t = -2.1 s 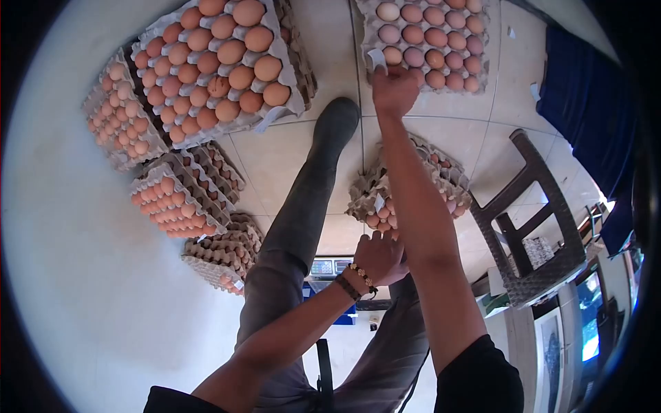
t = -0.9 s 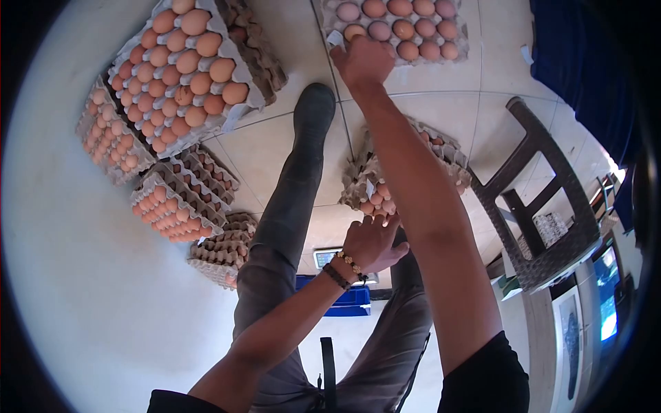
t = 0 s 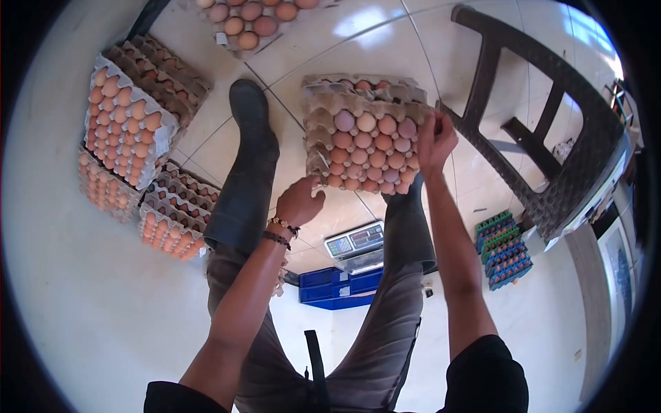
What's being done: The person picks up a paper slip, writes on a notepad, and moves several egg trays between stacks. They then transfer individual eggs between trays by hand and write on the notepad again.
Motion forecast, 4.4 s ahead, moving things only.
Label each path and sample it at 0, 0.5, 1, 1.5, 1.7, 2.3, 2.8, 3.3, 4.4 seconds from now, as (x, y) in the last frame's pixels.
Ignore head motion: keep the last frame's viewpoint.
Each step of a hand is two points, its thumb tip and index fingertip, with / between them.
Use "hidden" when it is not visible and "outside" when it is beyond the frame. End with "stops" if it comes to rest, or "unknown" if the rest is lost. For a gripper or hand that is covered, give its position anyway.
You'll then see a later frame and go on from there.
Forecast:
white paper slip: (322, 159) (315, 155) (343, 183) (449, 238) (498, 278) (538, 324) (547, 325) (549, 316) (541, 284)
left hand: (322, 193)/(317, 179) (315, 159)/(310, 155) (341, 182)/(337, 170) (437, 247)/(437, 229) (489, 301)/(495, 262) (530, 352)/(551, 308) (538, 354)/(563, 311) (542, 344)/(564, 297) (540, 302)/(547, 270)
right hand: (432, 113)/(430, 118) (422, 213)/(417, 213) (383, 227)/(398, 208) (464, 245)/(456, 232) (512, 285)/(508, 273) (538, 330)/(545, 319) (545, 332)/(552, 319) (546, 324)/(552, 312) (542, 298)/(546, 279)

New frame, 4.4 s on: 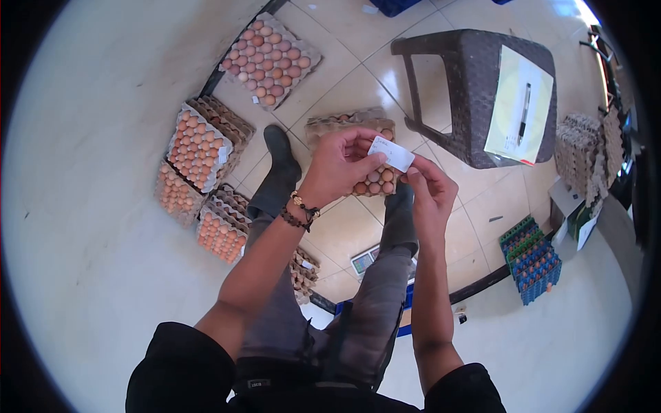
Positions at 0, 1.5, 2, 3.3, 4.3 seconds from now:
white paper slip: (391, 154) (500, 116) (500, 115) stops
black and clear pen: (524, 115) (518, 160) (513, 155) (510, 153) (514, 157)
left hand: (385, 159)/(383, 139) (497, 118)/(489, 106) (499, 116)/(486, 105) (494, 114)/(482, 107) (490, 114)/(482, 107)
right hand: (412, 170)/(406, 155) (510, 137)/(514, 134) (506, 127)/(510, 128) (504, 125)/(511, 129) (500, 122)/(505, 124)

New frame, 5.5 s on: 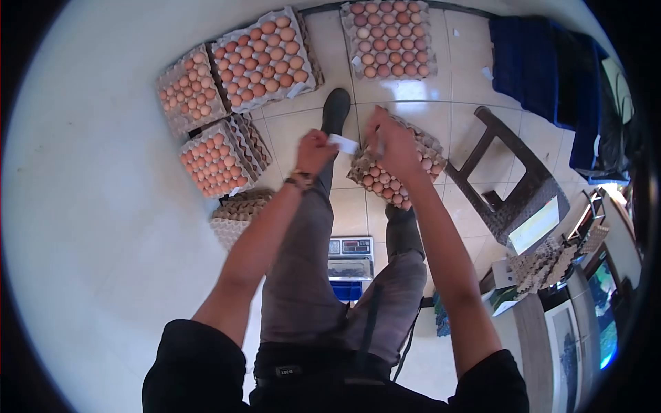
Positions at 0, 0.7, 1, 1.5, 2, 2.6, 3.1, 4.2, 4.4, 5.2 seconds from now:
white paper slip: (343, 144) (391, 149) (525, 216) (527, 227) (527, 224) (527, 223) (528, 224) (487, 250) (475, 250) (413, 207)
black and clear pen: (379, 142) (446, 163) (515, 251) (504, 230) (501, 224) (500, 225) (499, 224) (467, 252) (450, 258) (402, 225)
left hand: (338, 147)/(325, 141) (385, 151)/(373, 148) (520, 213)/(518, 205) (525, 225)/(523, 219) (525, 224)/(522, 216) (525, 222)/(523, 217) (525, 223)/(523, 218) (475, 240)/(482, 227) (465, 246)/(472, 234) (387, 212)/(390, 191)
right hand: (373, 136)/(373, 121) (453, 141)/(445, 135) (535, 247)/(539, 243) (527, 238)/(530, 238) (525, 229)/(527, 230) (526, 230)/(527, 232) (525, 230)/(526, 232) (495, 259)/(502, 255) (476, 260)/(482, 257) (414, 215)/(421, 209)

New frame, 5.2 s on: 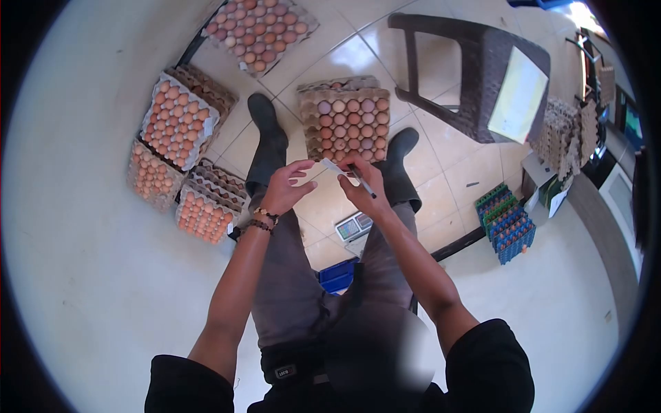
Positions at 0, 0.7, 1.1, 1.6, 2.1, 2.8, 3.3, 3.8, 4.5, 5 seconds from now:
white paper slip: (332, 166) (306, 121) (305, 124) (304, 128) (313, 123) hidden hidden (349, 99) stops
black and clear pen: (362, 183) (311, 145) (299, 153) (307, 162) (395, 200) (484, 205) (515, 114) (509, 98) stops
left hand: (315, 185)/(310, 163) (263, 139)/(258, 130) (275, 138)/(273, 132) (305, 130)/(304, 135) (313, 126)/(311, 131) (317, 119)/(317, 124) (291, 128)/(290, 129) (311, 129)/(303, 121) (315, 140)/(302, 129) (311, 141)/(298, 127)
right hand: (341, 173)/(344, 163) (308, 127)/(312, 127) (301, 138)/(303, 133) (309, 151)/(310, 141) (392, 189)/(398, 182) (489, 187)/(499, 185) (526, 110)/(529, 99) (389, 121)/(393, 121) (388, 118)/(383, 121) (389, 129)/(382, 130)

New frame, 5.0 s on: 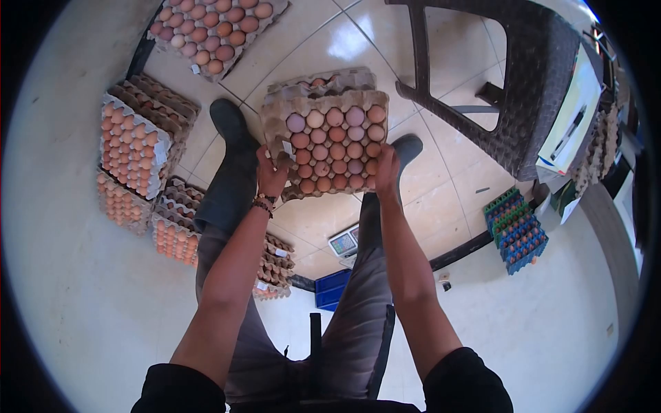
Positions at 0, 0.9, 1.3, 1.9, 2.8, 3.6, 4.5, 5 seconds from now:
brown cardboard tray mostly filled with eggs: (330, 145) (331, 135) (329, 132) (329, 130) (326, 145) (326, 145) hidden hidden
grey cardboard tray full of eggs: (211, 27) (211, 27) (211, 27) (211, 27) (217, 30) (247, 65) (327, 155) (328, 153)
left hand: (285, 163)/(268, 145) (334, 112)/(341, 83) (326, 111)/(324, 81) (334, 110)/(330, 76) (150, 52)/(171, 57) (166, 103)/(184, 94) (280, 161)/(274, 157) (284, 158)/(275, 154)
right hand: (388, 145)/(378, 145) (357, 171)/(339, 170) (357, 171)/(343, 170) (333, 180)/(329, 191) outside (304, 22)/(316, 20) (377, 164)/(388, 152) (380, 157)/(391, 145)

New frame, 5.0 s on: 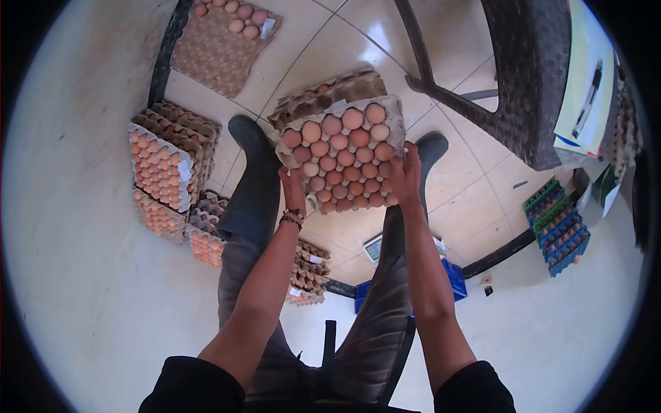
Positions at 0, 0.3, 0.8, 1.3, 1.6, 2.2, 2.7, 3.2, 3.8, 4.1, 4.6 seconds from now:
grey cardboard tray full of eggs: (343, 157) (340, 151) (344, 161) (332, 151) (333, 148) (335, 155) (335, 155) (335, 155) (335, 155) hidden hidden
brown cardboard tray with a few eggs: (223, 43) (223, 43) (223, 43) (223, 43) (223, 43) (223, 43) (231, 52) (237, 55) (257, 101) (321, 165) (333, 147)
left hand: (297, 167)/(291, 163) (296, 169)/(291, 165) (307, 202)/(327, 199) (325, 189)/(351, 183) (330, 185)/(353, 178) (326, 200)/(333, 208) (214, 84)/(214, 87) (196, 75)/(197, 81) (221, 161)/(215, 142) (282, 209)/(268, 188) (310, 180)/(285, 164)
right hand: (392, 155)/(404, 142) (390, 144)/(403, 132) (331, 133)/(342, 112) (297, 127)/(304, 109) (307, 119)/(311, 104) (313, 93)/(320, 83) (242, 23)/(259, 11) (235, 10)/(246, 18) (332, 104)/(341, 78) (387, 200)/(395, 183) (398, 171)/(404, 158)

